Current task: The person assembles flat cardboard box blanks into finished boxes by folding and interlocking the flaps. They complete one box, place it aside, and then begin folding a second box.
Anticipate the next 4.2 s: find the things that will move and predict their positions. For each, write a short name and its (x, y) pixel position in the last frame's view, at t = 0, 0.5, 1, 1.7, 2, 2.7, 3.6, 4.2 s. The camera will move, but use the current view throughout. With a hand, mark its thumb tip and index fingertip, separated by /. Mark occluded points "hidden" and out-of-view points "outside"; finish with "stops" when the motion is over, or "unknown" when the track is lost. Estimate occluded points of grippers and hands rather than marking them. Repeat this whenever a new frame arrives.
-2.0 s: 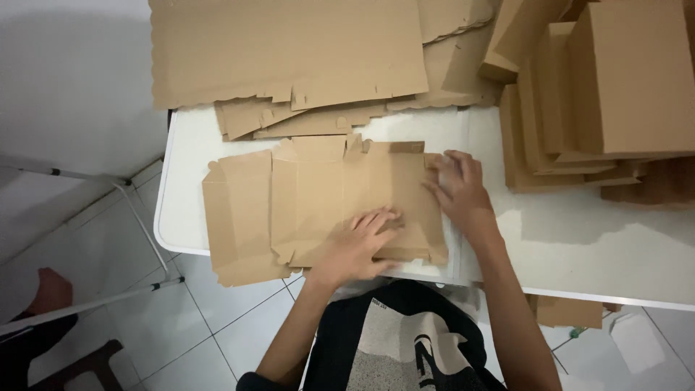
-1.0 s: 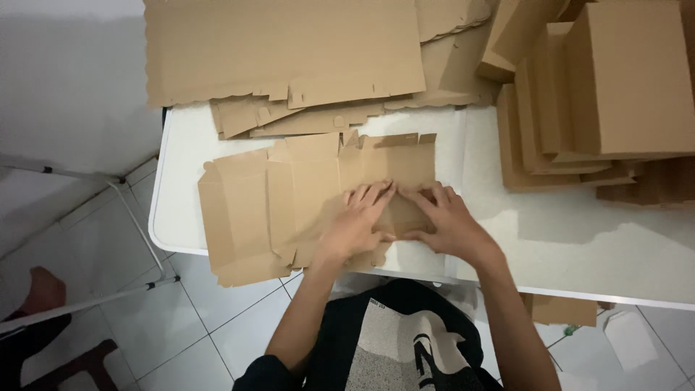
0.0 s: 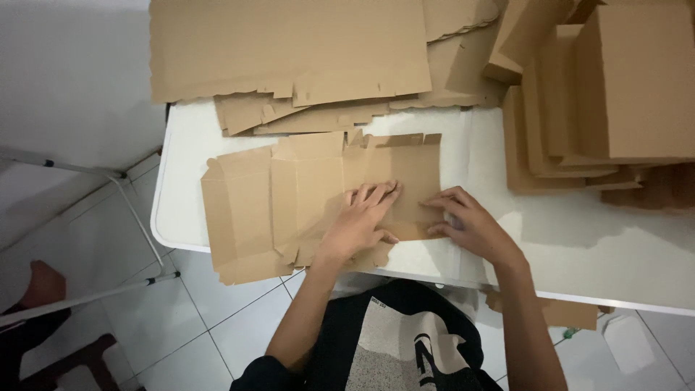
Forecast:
brown cardboard box blank: (355, 198) (355, 197) (355, 197) (357, 197) (355, 195) (417, 104) (412, 174) (408, 171)
left hand: (397, 244)/(395, 195) (395, 236)/(397, 193) (388, 227)/(393, 185) (381, 170)/(389, 157) (381, 155)/(387, 131) (338, 61)/(342, 73) (354, 174)/(362, 162) (386, 196)/(365, 166)
right hand: (430, 230)/(424, 205) (422, 240)/(418, 200) (428, 239)/(419, 188) (424, 245)/(425, 222) (437, 230)/(440, 226) (453, 195)/(453, 178) (462, 200)/(468, 165) (433, 202)/(443, 170)

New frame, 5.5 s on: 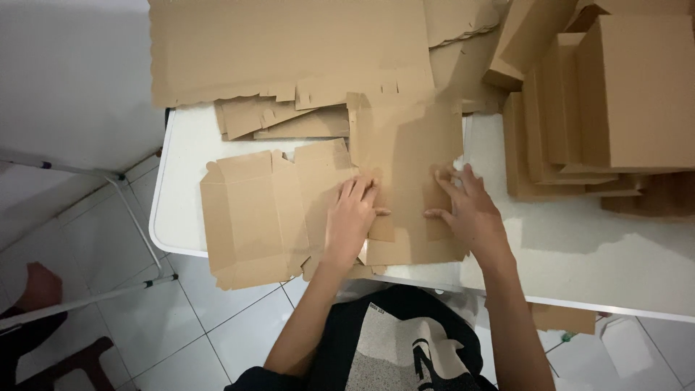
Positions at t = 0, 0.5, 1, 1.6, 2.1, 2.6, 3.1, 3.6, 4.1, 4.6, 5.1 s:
left hand: (390, 209)/(377, 183) (392, 210)/(373, 171) (352, 232)/(357, 211) (339, 256)/(355, 235) (374, 247)/(378, 215) (383, 256)/(381, 197) (368, 254)/(374, 208) (375, 230)/(377, 197) (373, 236)/(375, 197) (374, 246)/(375, 211) (382, 244)/(376, 209)
right hand: (428, 212)/(437, 179) (429, 207)/(435, 175) (471, 228)/(454, 208) (436, 261)/(439, 223) (431, 249)/(430, 212) (393, 255)/(393, 214) (375, 256)/(378, 203) (376, 251)/(378, 203) (377, 250)/(378, 202) (377, 251)/(379, 202) (377, 256)/(385, 208)

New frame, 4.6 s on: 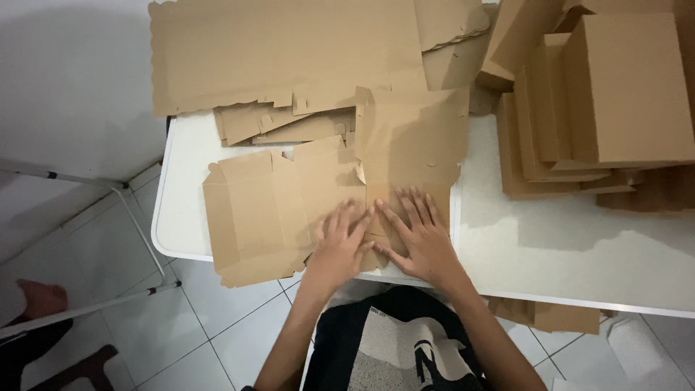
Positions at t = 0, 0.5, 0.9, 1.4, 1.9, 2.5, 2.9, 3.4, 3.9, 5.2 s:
left hand: (372, 245)/(372, 211) (380, 242)/(373, 208) (375, 241)/(374, 209) (375, 247)/(367, 217) (383, 243)/(376, 209) (379, 239)/(373, 208) (376, 222)/(379, 184) (393, 221)/(394, 188) (426, 238)/(428, 192) (439, 231)/(435, 187)
right hand: (375, 250)/(377, 202) (375, 255)/(383, 208) (374, 252)/(378, 206) (374, 251)/(379, 204) (379, 249)/(385, 209) (374, 252)/(385, 208) (376, 251)/(386, 209) (386, 243)/(386, 200) (449, 245)/(442, 224) (441, 223)/(436, 189)

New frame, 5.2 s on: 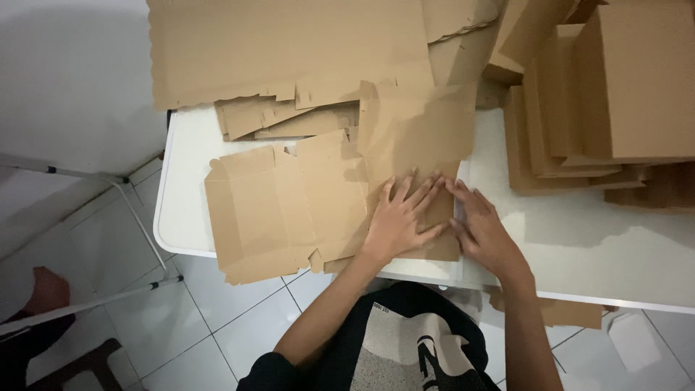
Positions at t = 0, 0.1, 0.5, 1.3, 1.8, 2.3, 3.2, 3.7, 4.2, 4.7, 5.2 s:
brown cardboard box blank: (415, 173) (415, 174) (414, 174) (417, 173) (419, 174) (417, 180) (419, 176) (416, 175) (414, 175) (425, 178) (418, 201)
left hand: (446, 228)/(442, 184) (445, 225)/(441, 185) (450, 243)/(450, 195) (447, 240)/(442, 199) (443, 246)/(441, 201) (409, 209)/(412, 178) (412, 171)/(388, 135) (383, 129)/(389, 129) (373, 139)/(381, 115) (391, 123)/(375, 94) (365, 145)/(358, 140)
right hand: (449, 220)/(444, 186) (449, 229)/(444, 193) (448, 249)/(446, 210) (454, 178)/(471, 180) (452, 243)/(462, 221) (459, 224)/(479, 188) (416, 177)/(448, 139) (460, 140)/(451, 149) (450, 140)/(457, 113) (453, 138)/(467, 105) (488, 157)/(487, 153)

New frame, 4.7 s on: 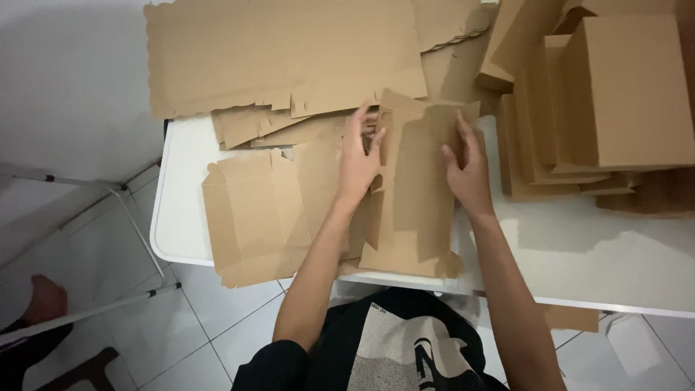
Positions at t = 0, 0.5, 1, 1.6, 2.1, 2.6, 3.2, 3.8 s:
brown cardboard box blank: (418, 185) (411, 208) (413, 245) (417, 259) (420, 251) (425, 238) (428, 218) (435, 195)
left hand: (384, 131)/(368, 102) (358, 153)/(351, 147) (331, 176)/(354, 170) (369, 180)/(384, 182) (372, 188)/(387, 197) (379, 191)/(393, 177) (365, 186)/(377, 174) (378, 199)/(394, 183)
right hand: (445, 145)/(458, 112) (479, 164)/(478, 161) (472, 196)/(471, 177) (493, 212)/(475, 204) (492, 186)/(481, 211) (521, 179)/(498, 200) (494, 194)/(475, 212) (491, 201)/(474, 209)

